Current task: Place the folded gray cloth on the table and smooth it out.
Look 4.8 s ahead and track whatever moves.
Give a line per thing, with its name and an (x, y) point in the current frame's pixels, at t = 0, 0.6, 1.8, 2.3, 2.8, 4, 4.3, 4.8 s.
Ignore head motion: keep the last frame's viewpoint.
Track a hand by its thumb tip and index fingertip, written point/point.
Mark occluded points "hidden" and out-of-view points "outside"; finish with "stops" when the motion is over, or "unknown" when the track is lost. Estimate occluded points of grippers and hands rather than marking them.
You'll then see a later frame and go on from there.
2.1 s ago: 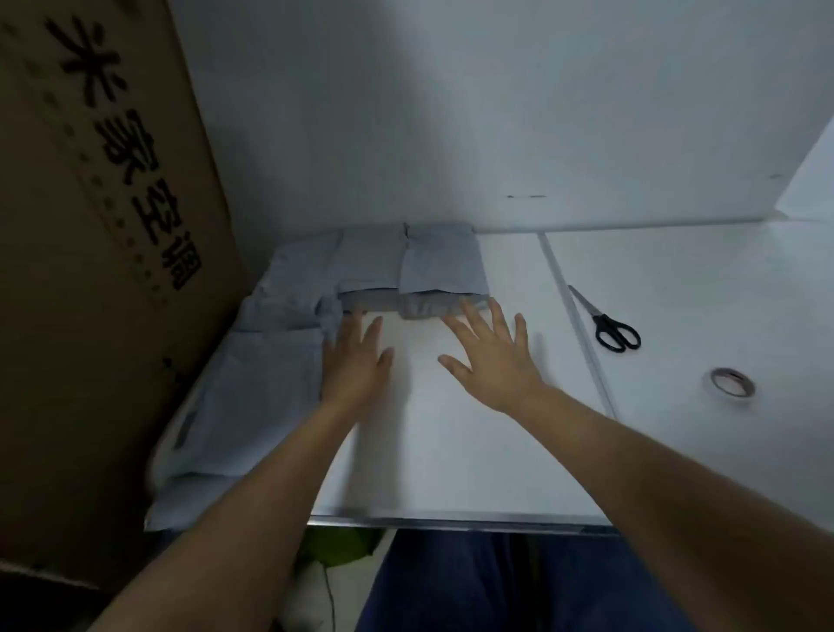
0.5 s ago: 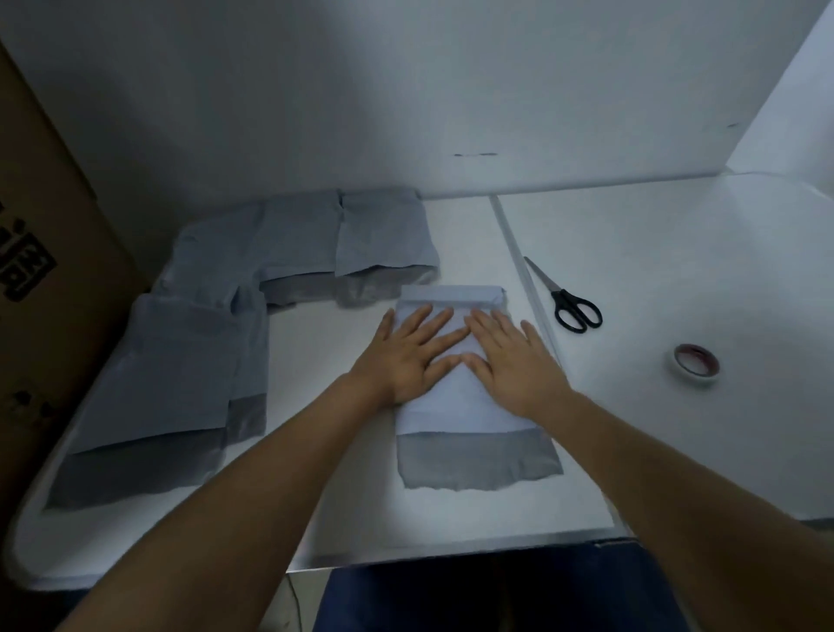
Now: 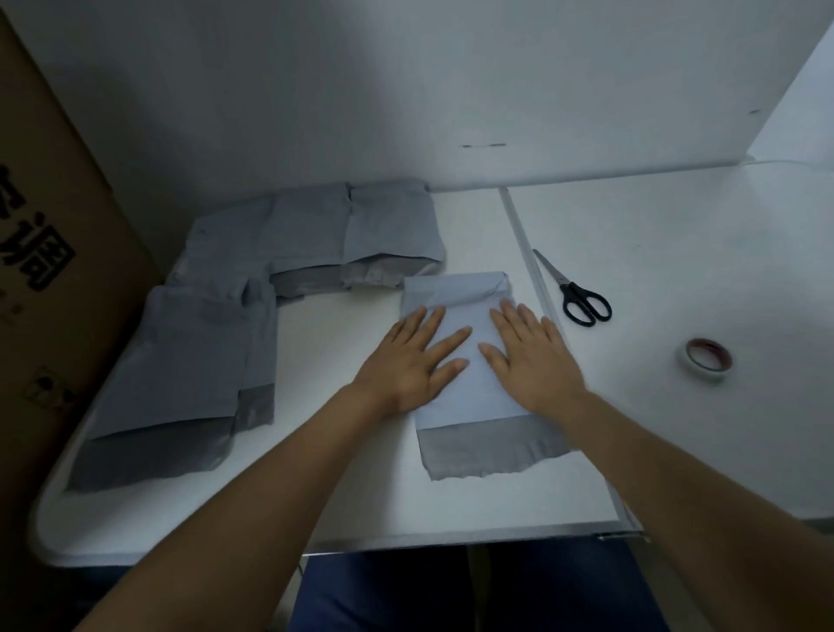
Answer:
gray cloth-like mailer bag: (477, 375) (483, 369) (466, 353) (466, 355) (465, 355) (468, 357) (460, 354) (461, 352)
left hand: (461, 360)/(464, 323) (435, 425)/(448, 418) (409, 390)/(411, 391) (412, 399)/(427, 377) (404, 404)/(443, 362) (423, 402)/(435, 362) (424, 402)/(436, 362) (435, 400)/(434, 351)
right hand: (484, 343)/(494, 308) (579, 396)/(526, 392) (526, 370)/(527, 345) (527, 378)/(518, 359) (531, 380)/(522, 359) (564, 422)/(553, 398) (454, 383)/(467, 341) (455, 395)/(464, 347)

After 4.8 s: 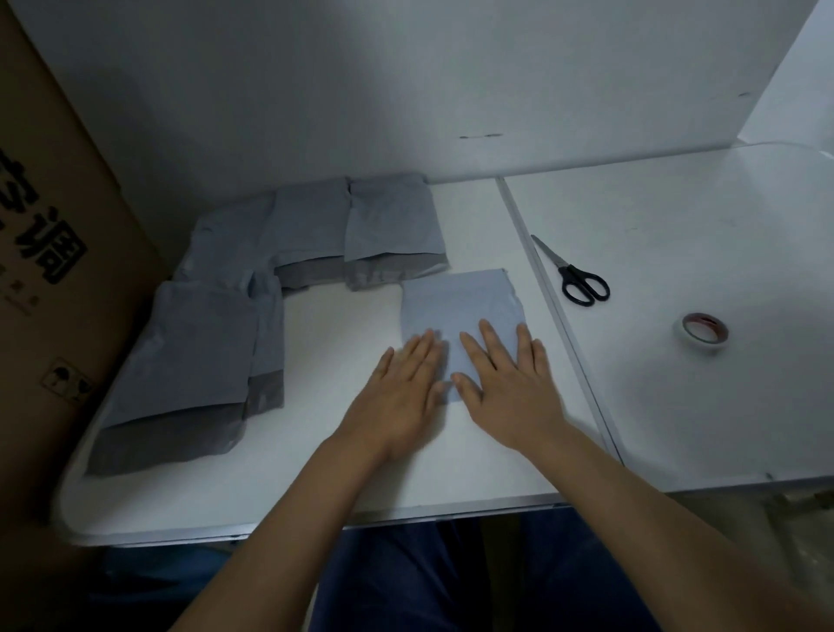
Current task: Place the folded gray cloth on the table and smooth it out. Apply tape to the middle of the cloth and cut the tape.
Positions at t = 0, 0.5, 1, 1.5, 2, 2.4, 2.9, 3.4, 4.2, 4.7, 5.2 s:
white tape roll: (704, 331) (704, 331) (685, 323) (493, 311) (451, 283) (439, 297) (448, 300) (444, 286) (420, 261) (442, 297) (451, 282)
left hand: (441, 378)/(438, 333) (449, 368)/(437, 323) (518, 333)/(525, 302) (461, 306)/(479, 301) (435, 280)/(442, 273) (430, 292)/(434, 294) (437, 284)/(436, 272) (424, 266)/(425, 272) (396, 279)/(400, 282) (387, 305)/(393, 309) (396, 298)/(402, 306)
right hand: (459, 374)/(467, 329) (521, 348)/(523, 314) (679, 344)/(669, 329) (503, 322)/(496, 316) (456, 289)/(449, 284) (453, 290)/(437, 304) (444, 280)/(433, 310) (427, 273)/(430, 297) (424, 231)/(420, 266) (431, 279)/(455, 305) (452, 251)/(453, 293)

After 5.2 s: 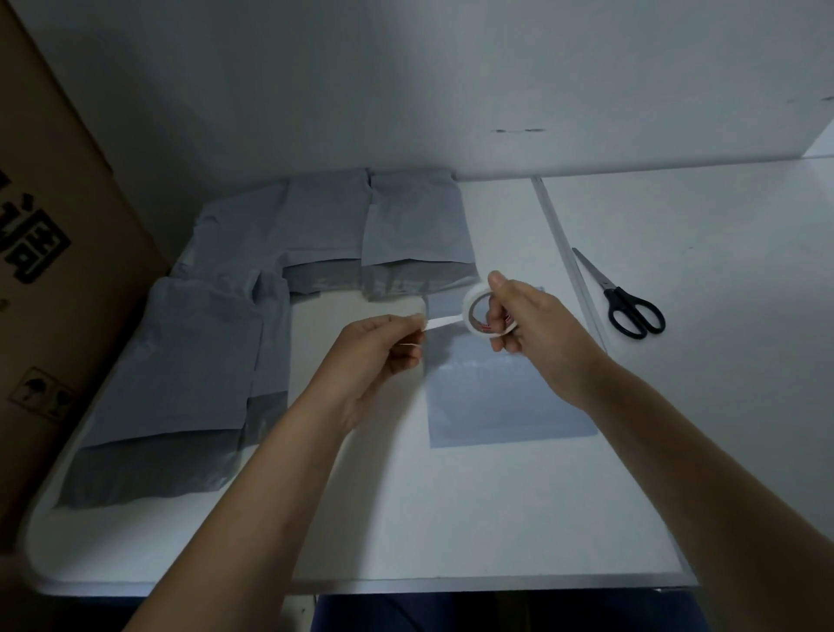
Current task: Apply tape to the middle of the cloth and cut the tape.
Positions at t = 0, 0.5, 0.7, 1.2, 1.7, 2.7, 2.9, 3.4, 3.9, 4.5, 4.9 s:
white tape roll: (491, 310) (494, 332) (494, 338) (492, 345) (492, 348) (492, 352) (492, 352) (486, 345) (487, 345) (497, 349) (505, 348)
left hand: (422, 321)/(429, 330) (418, 335)/(416, 353) (418, 342)/(415, 361) (417, 350)/(412, 367) (421, 352)/(414, 367) (402, 352)/(406, 352) (428, 368)/(444, 359) (444, 379)/(450, 372) (443, 377)/(446, 374) stops
right hand: (494, 271)/(491, 321) (483, 309)/(513, 337) (481, 320)/(508, 345) (476, 334)/(505, 354) (469, 341)/(502, 353) (469, 344)/(503, 354) (467, 345)/(502, 354) (458, 329)/(495, 341) (454, 331)/(488, 333) (465, 333)/(500, 336) (473, 333)/(508, 335)

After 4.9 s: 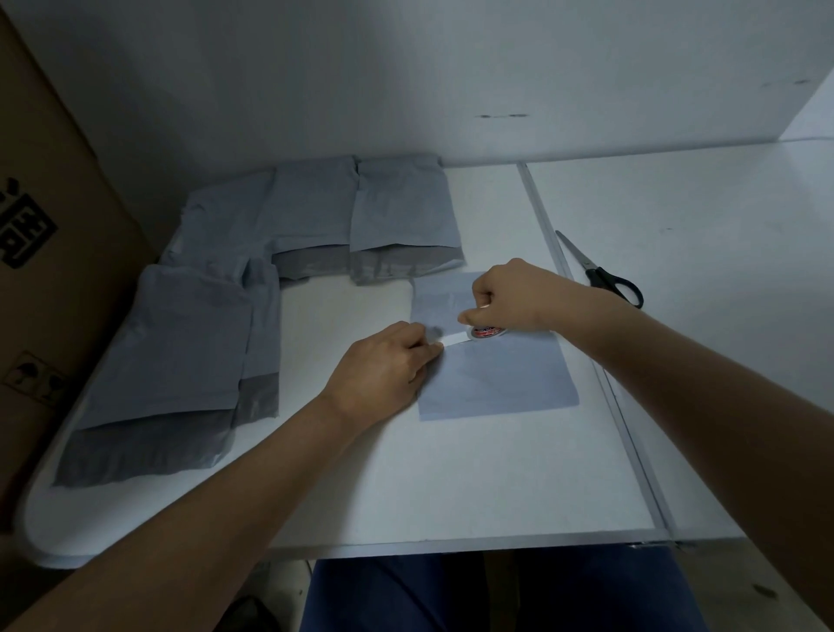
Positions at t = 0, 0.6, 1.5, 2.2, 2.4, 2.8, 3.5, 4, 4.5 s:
white tape roll: (489, 326) (489, 327) (493, 324) (500, 323) (503, 325) (510, 329) (508, 328) (512, 329) (520, 330)
left hand: (431, 355)/(431, 354) (427, 357)/(437, 346) (444, 351)/(458, 338) (444, 360)/(460, 338) (443, 360)/(461, 336) (445, 357)/(459, 338) (436, 366)/(468, 336) (444, 364)/(462, 338) (431, 376)/(463, 337)
right hand: (458, 312)/(491, 312) (464, 317)/(493, 316) (463, 308)/(491, 313) (467, 308)/(500, 308) (471, 308)/(500, 308) (479, 315)/(509, 315) (475, 321)/(511, 318) (488, 311)/(517, 320) (493, 311)/(523, 317)

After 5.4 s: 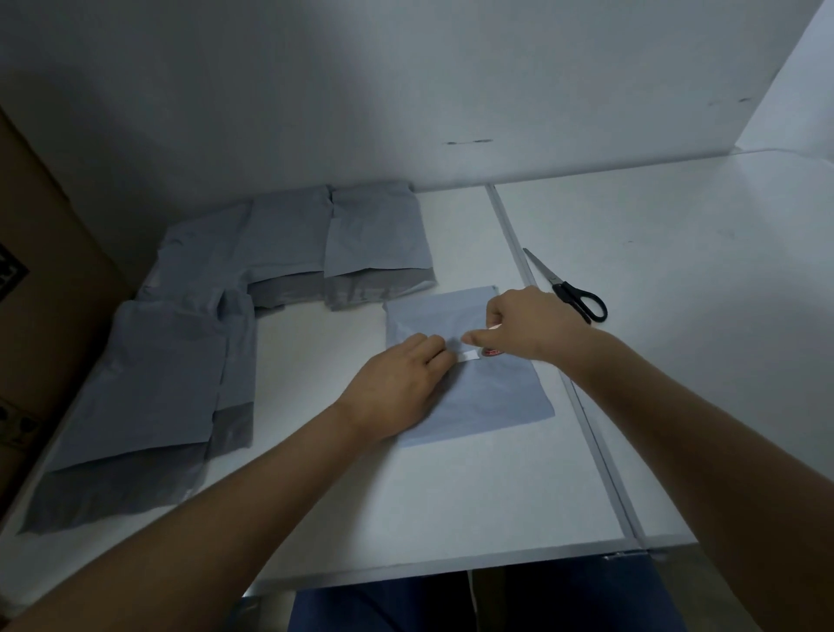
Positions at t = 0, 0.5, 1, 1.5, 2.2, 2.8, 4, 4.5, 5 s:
white tape roll: (493, 345) (484, 338) (491, 340) (497, 341) (506, 341) (507, 341) (503, 338) (513, 337) (522, 336)
left hand: (444, 372)/(441, 366) (443, 379)/(449, 367) (445, 374)/(444, 369) (446, 375)/(445, 368) (440, 381)/(445, 369) (444, 387)/(474, 351) (465, 369)/(468, 358) stops
right hand: (464, 332)/(495, 334) (449, 308)/(473, 311) (460, 328)/(490, 320) (470, 329)/(499, 322) (479, 328)/(505, 319) (473, 330)/(503, 322) (475, 321)/(502, 325) (483, 324)/(510, 326) (494, 323)/(521, 323)

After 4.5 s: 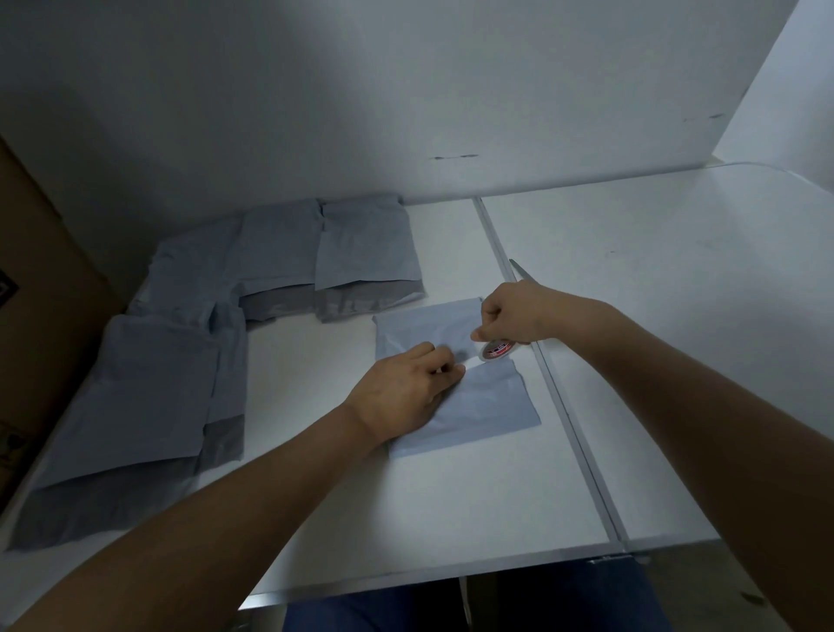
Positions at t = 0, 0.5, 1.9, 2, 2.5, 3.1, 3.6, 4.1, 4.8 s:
white tape roll: (499, 347) (508, 345) (515, 346) (514, 347) (521, 347) (525, 347) (525, 347) (522, 355) (531, 341)
left hand: (454, 376)/(456, 367) (453, 377)/(458, 366) (456, 385)/(480, 361) (458, 385)/(481, 362) (460, 384)/(482, 358) (482, 369)/(486, 357) (480, 383)/(499, 359) (484, 377)/(497, 362) (483, 373)/(504, 358)
right hand: (470, 334)/(496, 336) (481, 333)/(507, 332) (490, 328)/(516, 335) (489, 329)/(514, 333) (500, 331)/(526, 334) (504, 335)/(525, 334) (501, 329)/(525, 334) (502, 339)/(525, 339) (555, 291)/(557, 307)

